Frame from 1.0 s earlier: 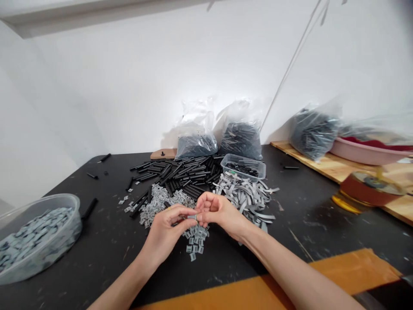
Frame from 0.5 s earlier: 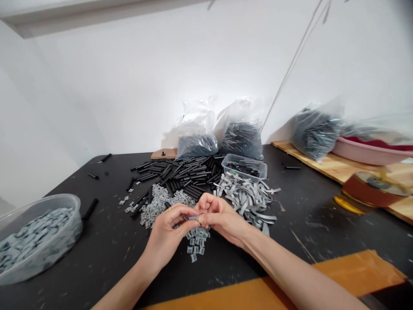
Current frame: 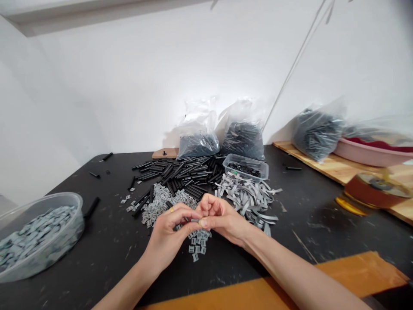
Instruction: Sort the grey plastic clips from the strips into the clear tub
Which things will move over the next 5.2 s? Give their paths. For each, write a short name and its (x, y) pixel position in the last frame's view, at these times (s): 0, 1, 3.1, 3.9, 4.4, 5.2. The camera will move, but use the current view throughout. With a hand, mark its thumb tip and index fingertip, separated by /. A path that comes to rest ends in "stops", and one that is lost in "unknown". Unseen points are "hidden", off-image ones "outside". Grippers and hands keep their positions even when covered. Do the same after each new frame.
left hand: (200, 222)/(202, 220) (197, 220)/(193, 227) (132, 204)/(134, 196) (193, 209)/(192, 209) (197, 216)/(193, 205) (193, 211)/(188, 197)
right hand: (203, 225)/(208, 212) (198, 227)/(201, 216) (217, 200)/(213, 202) (204, 208)/(201, 208) (201, 216)/(199, 213) (203, 211)/(201, 209)

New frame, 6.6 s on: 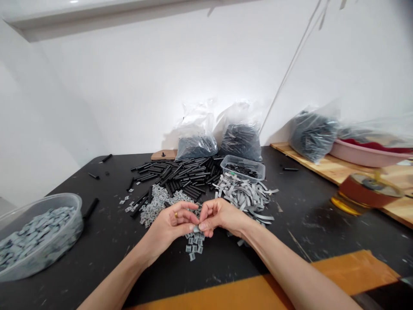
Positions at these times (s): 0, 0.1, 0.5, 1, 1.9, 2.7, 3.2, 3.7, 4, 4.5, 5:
small grey plastic clip: (196, 228) (195, 228) (195, 218) (193, 217) (193, 219) (195, 220) (192, 222) (192, 214) (191, 217) (192, 218) (193, 212)
short grey strip: (197, 226) (197, 225) (197, 217) (193, 216) (194, 217) (196, 220) (193, 222) (186, 211) (191, 217) (192, 218) (193, 211)
left hand: (197, 225)/(198, 208) (197, 225)/(197, 211) (197, 217)/(198, 213) (194, 216)/(193, 214) (192, 217)/(193, 215) (195, 217)/(195, 218) (194, 217)/(191, 215) (190, 213)/(191, 208) (195, 218)/(195, 215) (194, 215)/(191, 214) (193, 213)/(192, 210)
right hand: (201, 229)/(201, 222) (200, 229)/(200, 222) (198, 218)/(199, 214) (195, 217)/(196, 214) (199, 224)/(197, 223) (199, 223)/(199, 221) (197, 223)/(194, 222) (198, 217)/(196, 216) (194, 218)/(197, 212) (195, 219)/(192, 216) (195, 214)/(198, 211)

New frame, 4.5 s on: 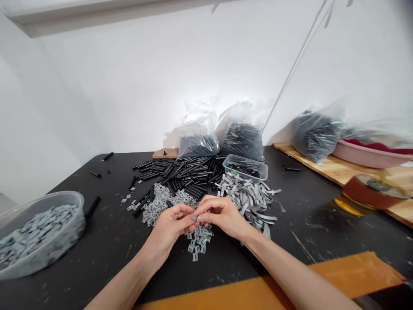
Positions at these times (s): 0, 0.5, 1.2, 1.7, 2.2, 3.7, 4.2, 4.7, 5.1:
small grey plastic clip: (195, 218) (196, 212) (195, 211) (195, 214) (194, 215) (195, 213) (167, 199) hidden hidden
short grey strip: (195, 218) (196, 211) (193, 211) (193, 213) (193, 214) (194, 213) (167, 199) hidden hidden
left hand: (197, 214)/(194, 214) (196, 213)/(195, 210) (198, 215)/(198, 208) (197, 215)/(198, 213) (198, 216)/(199, 215) (198, 217)/(197, 212) (168, 199)/(166, 198) unknown
right hand: (199, 219)/(195, 216) (198, 214)/(201, 211) (198, 213)/(200, 210) (200, 215)/(202, 211) (200, 217)/(206, 211) (198, 213)/(199, 215) (213, 202)/(214, 206) (224, 213)/(223, 215) (220, 205)/(218, 205)

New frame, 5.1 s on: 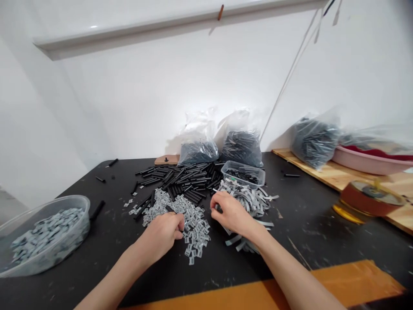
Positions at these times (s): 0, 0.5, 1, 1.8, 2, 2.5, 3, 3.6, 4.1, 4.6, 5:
small grey plastic clip: (183, 231) (189, 212) (191, 212) (194, 214) (193, 216) (193, 216) (193, 220) (197, 223) (196, 225) (185, 213) (193, 221)
short grey strip: (216, 208) (198, 211) (195, 211) (196, 213) (193, 216) (197, 218) (194, 222) (198, 223) (197, 225) (189, 215) (195, 212)
left hand: (176, 232)/(181, 234) (189, 210)/(192, 209) (190, 213)/(188, 208) (192, 214)/(194, 208) (193, 215)/(196, 209) (191, 214)/(193, 211) (192, 219)/(194, 215) (196, 221)/(198, 220) (197, 223)/(198, 221) (186, 211)/(185, 208) (195, 219)/(194, 219)
right hand: (216, 210)/(214, 210) (200, 205)/(201, 210) (196, 210)/(197, 210) (197, 211)/(201, 204) (196, 216)/(200, 202) (198, 214)/(196, 214) (200, 225)/(197, 224) (200, 225)/(201, 222) (197, 226)/(199, 224) (198, 221)/(199, 223) (197, 223)/(196, 224)

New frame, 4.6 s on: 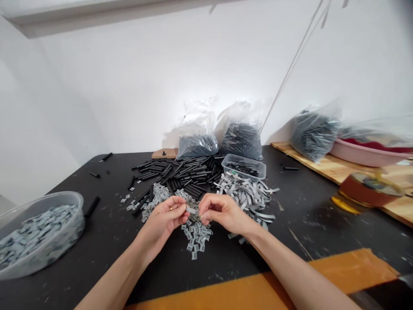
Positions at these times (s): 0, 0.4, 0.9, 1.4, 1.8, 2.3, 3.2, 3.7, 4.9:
small grey plastic clip: (187, 208) (196, 216) (197, 215) (197, 214) (196, 217) (197, 215) (197, 212) stops
short grey strip: (191, 210) (198, 206) (200, 205) (201, 212) (197, 216) (197, 214) (195, 212) stops
left hand: (188, 206)/(187, 203) (197, 214)/(197, 213) (196, 212)/(194, 210) (197, 215)/(198, 212) (197, 216)/(197, 213) (198, 215)/(196, 212) (199, 215)/(200, 210) (196, 213)/(200, 212) (194, 211)/(199, 210)
right hand: (201, 216)/(203, 218) (201, 218)/(200, 220) (201, 219)/(201, 217) (203, 215)/(196, 213) (201, 218)/(195, 215) (200, 216)/(199, 209) (201, 213)/(202, 202) stops

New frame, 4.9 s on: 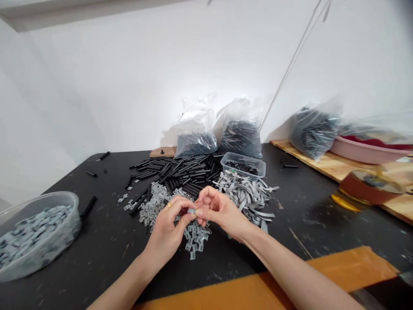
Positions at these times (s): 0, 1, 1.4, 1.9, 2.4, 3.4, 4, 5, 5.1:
left hand: (192, 210)/(197, 210) (194, 210)/(196, 208) (195, 210)/(195, 208) (195, 211)/(197, 208) (194, 213)/(195, 211) (195, 214)/(197, 212) (196, 218)/(197, 215) (193, 212)/(192, 211) (193, 212)/(192, 211)
right hand: (198, 213)/(202, 203) (197, 211)/(202, 202) (196, 210)/(200, 202) (197, 210)/(203, 201) (194, 214)/(202, 204) (195, 213)/(203, 204) (196, 218)/(203, 207) (195, 212)/(195, 212) (195, 212)/(195, 212)

